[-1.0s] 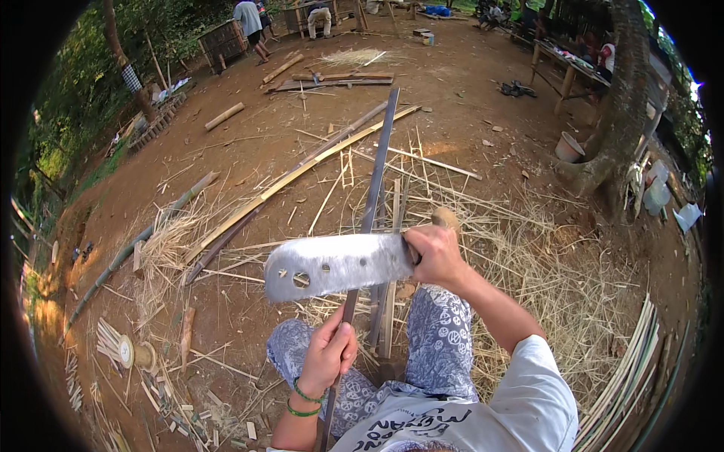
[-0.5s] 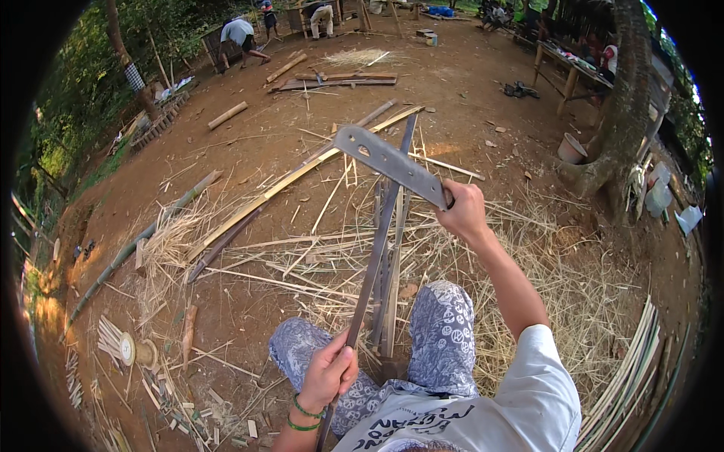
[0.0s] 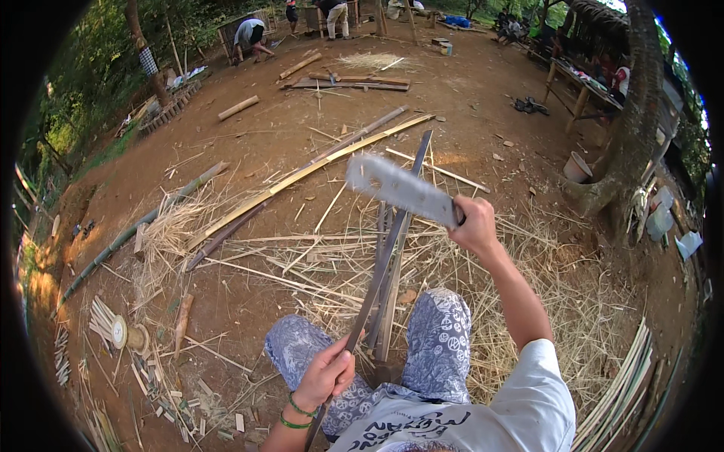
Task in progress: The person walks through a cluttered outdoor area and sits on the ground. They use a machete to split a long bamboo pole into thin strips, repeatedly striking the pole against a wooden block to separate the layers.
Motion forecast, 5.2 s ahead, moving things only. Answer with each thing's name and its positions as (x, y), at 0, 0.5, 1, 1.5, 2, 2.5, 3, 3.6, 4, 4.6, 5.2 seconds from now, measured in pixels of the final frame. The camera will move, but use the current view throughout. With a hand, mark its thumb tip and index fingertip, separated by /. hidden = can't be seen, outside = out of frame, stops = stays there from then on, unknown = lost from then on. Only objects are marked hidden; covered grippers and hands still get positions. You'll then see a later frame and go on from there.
machete with perforated blade: (415, 195) (454, 165) (431, 183) (424, 194) (343, 295) (351, 275) (410, 176) (352, 286) (373, 231) (452, 148) (526, 140)
long dark-backed bamboo strip: (381, 269) (361, 277) (342, 264) (327, 258) (345, 258) (354, 244) (362, 291) (352, 255) (352, 275) (352, 277) (412, 274)
left hand: (350, 354)/(361, 335) (336, 357)/(347, 339) (333, 340)/(341, 320) (319, 321)/(340, 312) (336, 302)/(350, 318) (339, 313)/(345, 334) (334, 355)/(340, 375) (327, 318)/(337, 343) (335, 338)/(341, 360) (338, 359)/(336, 366) (329, 390)/(328, 378)
right hand: (453, 214)/(456, 210) (465, 202)/(471, 202) (444, 222)/(450, 224) (437, 234)/(445, 229) (390, 296)/(392, 287) (400, 263)/(406, 263) (438, 213)/(442, 208) (404, 286)/(403, 278) (425, 250)/(429, 242) (455, 195)/(457, 199) (494, 167)/(495, 168)

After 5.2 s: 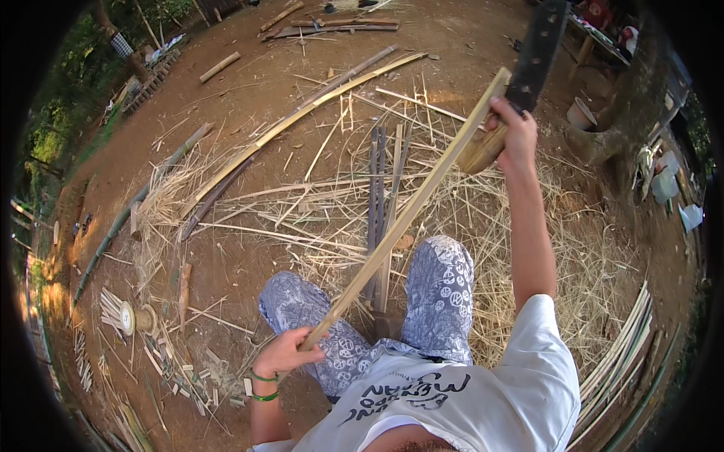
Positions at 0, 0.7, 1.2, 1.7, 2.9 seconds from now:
machete with perforated blade: (529, 73) (480, 235) (468, 254) (469, 256) (463, 208)
long dark-backed bamboo strip: (405, 220) (325, 146) (372, 203) (373, 201) hidden
bundle of split bamboo slats: (382, 212) (382, 212) (382, 212) (385, 206) (281, 181)
left hand: (323, 352)/(323, 338) (321, 187)/(322, 188) (376, 247)/(368, 251) (388, 257)/(369, 245) (232, 221)/(227, 202)
right hand: (492, 101)/(494, 103) (476, 261)/(485, 263) (466, 273)/(477, 276) (466, 273)/(477, 276) (466, 239)/(473, 241)

